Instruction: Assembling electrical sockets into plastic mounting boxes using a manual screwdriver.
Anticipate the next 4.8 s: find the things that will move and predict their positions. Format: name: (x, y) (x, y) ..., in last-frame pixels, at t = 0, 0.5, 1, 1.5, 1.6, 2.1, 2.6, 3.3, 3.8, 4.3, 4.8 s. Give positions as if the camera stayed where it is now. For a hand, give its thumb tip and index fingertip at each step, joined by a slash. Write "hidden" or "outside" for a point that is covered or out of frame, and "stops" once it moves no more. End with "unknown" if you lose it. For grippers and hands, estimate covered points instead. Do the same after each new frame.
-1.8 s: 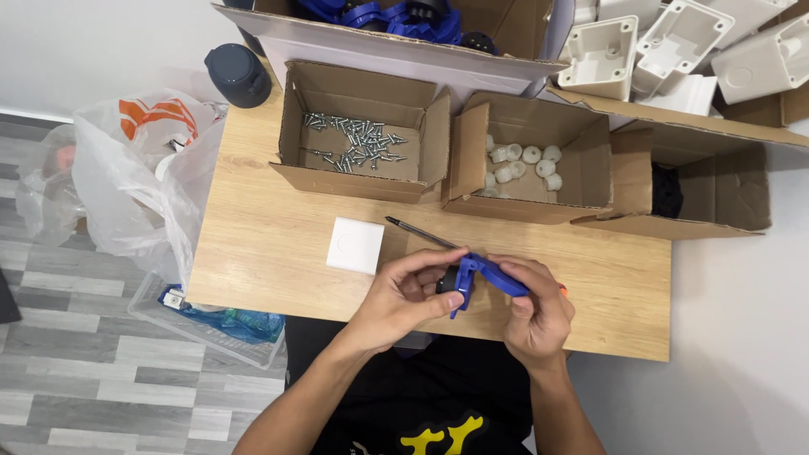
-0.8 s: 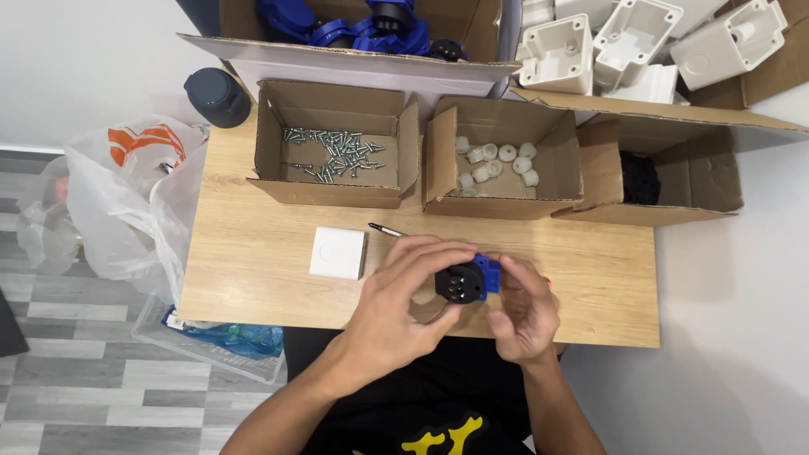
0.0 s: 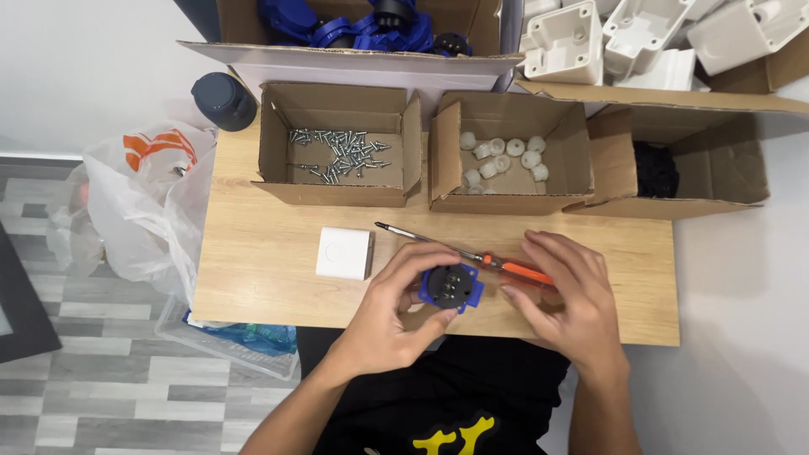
blue and black socket insert: (450, 286) (420, 269) (422, 273) (427, 276) (427, 277) (425, 276) (428, 279) (424, 275) (426, 277) (425, 280) (420, 276)
orange-handled screwdriver: (475, 257) (543, 295) (538, 314) (535, 330) (534, 330) (532, 331) (538, 336) (537, 327) (534, 326) (523, 338) (548, 334)
left hand: (454, 310)/(461, 263) (434, 275)/(430, 241) (435, 276)/(434, 248) (436, 284)/(439, 256) (437, 283)/(440, 257) (439, 282)/(439, 254) (442, 284)/(441, 259) (439, 279)/(436, 247) (439, 287)/(437, 247) (428, 287)/(438, 257) (433, 282)/(432, 253)
right hand: (504, 285)/(525, 245) (559, 314)/(569, 299) (557, 335)/(569, 318) (570, 351)/(557, 327) (571, 349)/(553, 326) (563, 361)/(552, 335) (567, 364)/(564, 338) (558, 358)/(566, 329) (555, 352)/(564, 333) (557, 359)/(542, 339) (576, 363)/(573, 338)

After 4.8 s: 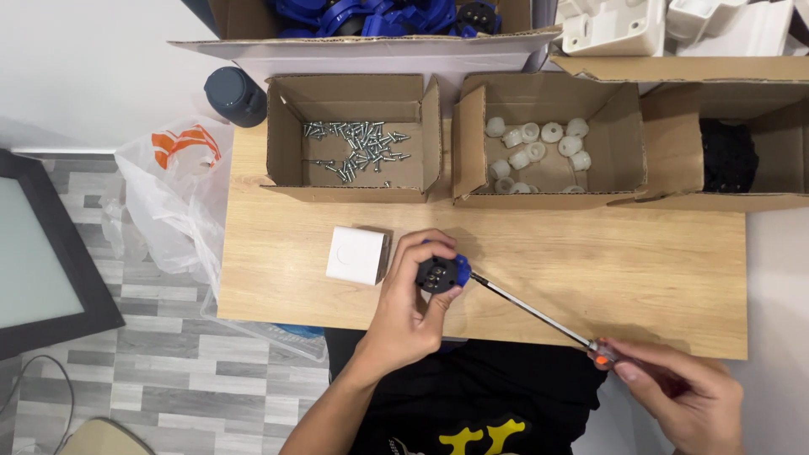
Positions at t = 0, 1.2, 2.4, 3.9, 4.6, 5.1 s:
blue and black socket insert: (442, 273) (443, 273) (308, 179) outside stops
orange-handled screwdriver: (585, 343) (547, 350) (514, 269) (509, 265) stops
empty white mounting box: (356, 255) (356, 255) (356, 255) (356, 260) (414, 308) (425, 310)
left hand: (454, 285)/(453, 254) (437, 293)/(453, 254) (308, 240)/(173, 219) (376, 296)/(354, 235) (374, 332)/(411, 264) (391, 333)/(404, 279)
right hand: (617, 372)/(615, 344) (578, 376)/(564, 351) (533, 295)/(532, 278) (536, 293)/(532, 277) (410, 359)/(429, 282) (415, 355)/(435, 294)

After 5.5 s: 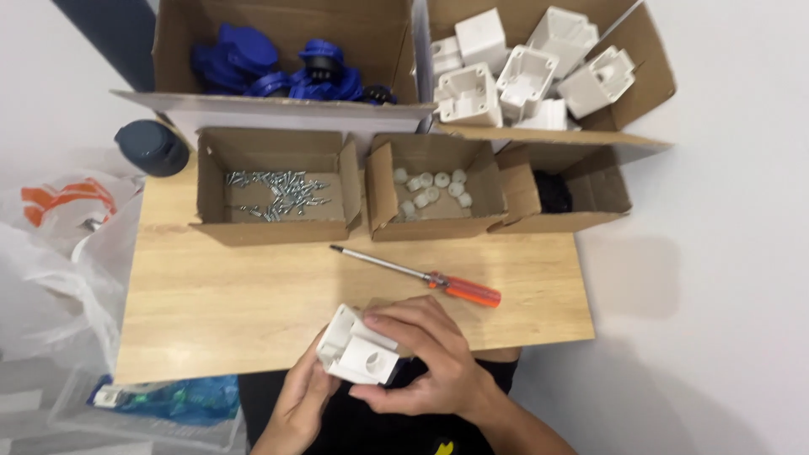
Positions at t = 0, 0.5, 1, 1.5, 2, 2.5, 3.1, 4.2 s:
empty white mounting box: (359, 348) (344, 341) (349, 337) (352, 362) (354, 348) (355, 338) (354, 314) (514, 4)
left hand: (324, 368)/(339, 323) (323, 372)/(331, 311) (350, 380)/(315, 325) (332, 401)/(337, 317) (338, 379)/(326, 322) (350, 385)/(328, 311) (357, 352)/(327, 314) (359, 413)/(375, 398)
right hand: (349, 387)/(372, 319) (347, 374)/(368, 318) (352, 362)/(371, 305) (358, 371)/(362, 335) (374, 365)/(364, 305) (377, 366)/(376, 322) (375, 359)/(390, 310) (523, 26)/(520, 18)

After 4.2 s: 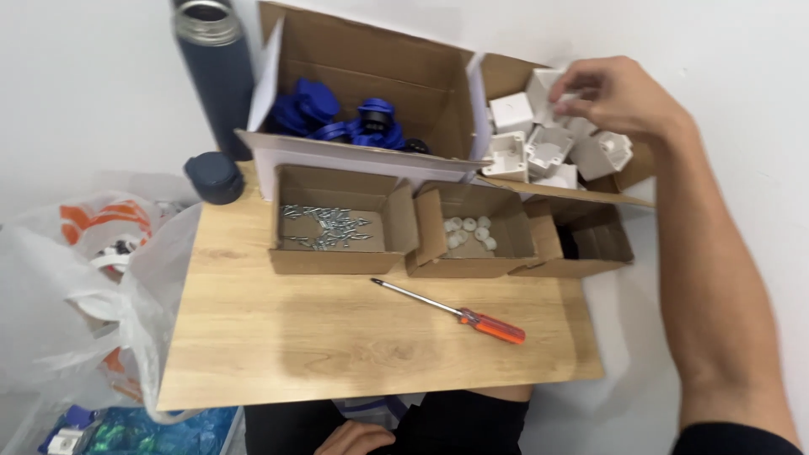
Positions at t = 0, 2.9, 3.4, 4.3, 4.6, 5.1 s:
assembled white box with blue socket: hidden (164, 437) outside (414, 355) (406, 346) (400, 347)
left hand: (385, 451)/(399, 436) (172, 423)/(140, 443) outside (439, 378)/(415, 308) (432, 372)/(400, 308) (423, 376)/(399, 307)
right hand: (555, 110)/(552, 104) (221, 395)/(210, 383) outside/(261, 450) (463, 391)/(461, 338) (407, 386)/(416, 349) (426, 361)/(402, 366)

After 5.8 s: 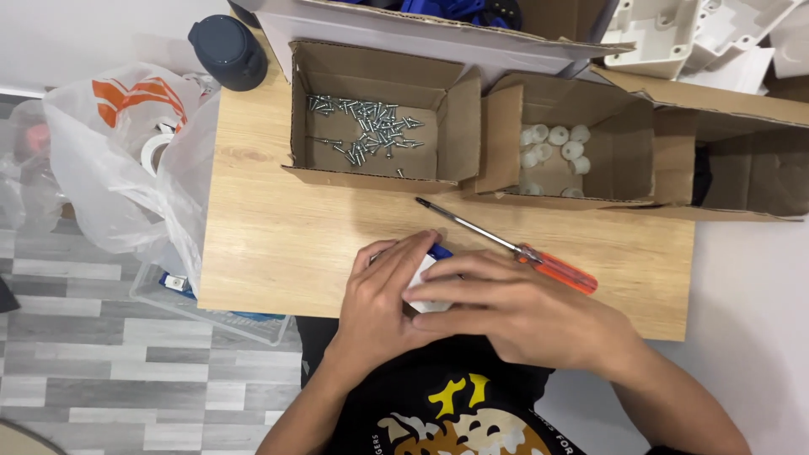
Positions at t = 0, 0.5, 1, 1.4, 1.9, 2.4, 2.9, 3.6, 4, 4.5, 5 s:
white plastic cable gland: hidden hidden hidden hidden hidden hidden hidden hidden hidden (511, 243) (492, 227)
left hand: (455, 305)/(436, 238) (463, 311)/(436, 235) (457, 301)/(437, 234) (467, 313)/(438, 235) (470, 320)/(440, 234) (460, 329)/(437, 238) (460, 317)/(434, 237) (454, 319)/(437, 239) (446, 315)/(434, 237) (456, 308)/(439, 242) (471, 303)/(446, 236)
right hand: (449, 325)/(413, 327) (447, 320)/(410, 318) (446, 307)/(426, 302) (444, 314)/(429, 292) (433, 324)/(420, 279) (435, 339)/(408, 309) (457, 327)/(433, 312) (473, 308)/(440, 306) (471, 309)/(439, 330) (513, 260)/(522, 240) (521, 255)/(526, 239)

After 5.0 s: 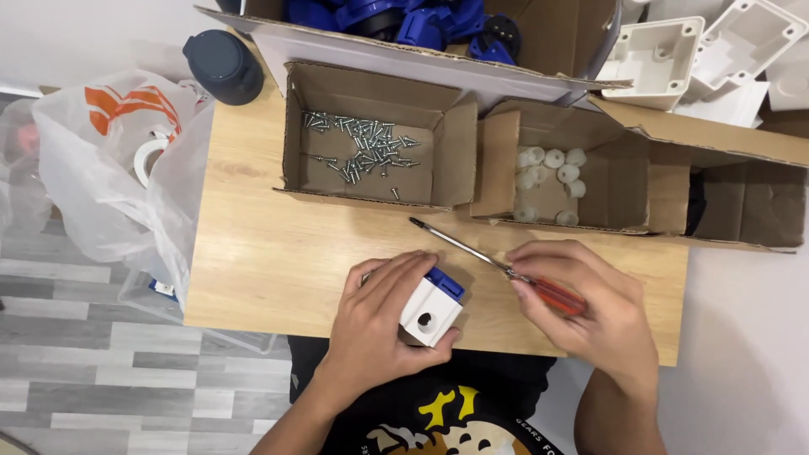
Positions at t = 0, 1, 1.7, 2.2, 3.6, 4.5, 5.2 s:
orange-handled screwdriver: (503, 268) (503, 268) (503, 268) (503, 268) (503, 268) (511, 270) (520, 329)
assembled white box with blue socket: (431, 307) (413, 309) (439, 315) (439, 315) (439, 315) (408, 298) (379, 307)
white plastic cable gland: (482, 255) (455, 226) (496, 307) (533, 305) (554, 264) hidden hidden
left hand: (459, 330)/(436, 261) (436, 329)/(418, 267) (501, 318)/(509, 284) (540, 315)/(542, 285) (497, 327)/(488, 289) (407, 317)/(415, 266) (378, 335)/(391, 292)
right hand: (511, 285)/(516, 269) (467, 236)/(462, 213) (494, 324)/(485, 299) (513, 319)/(540, 289) (546, 280)/(563, 252) (518, 293)/(528, 273) (540, 346)/(545, 323)

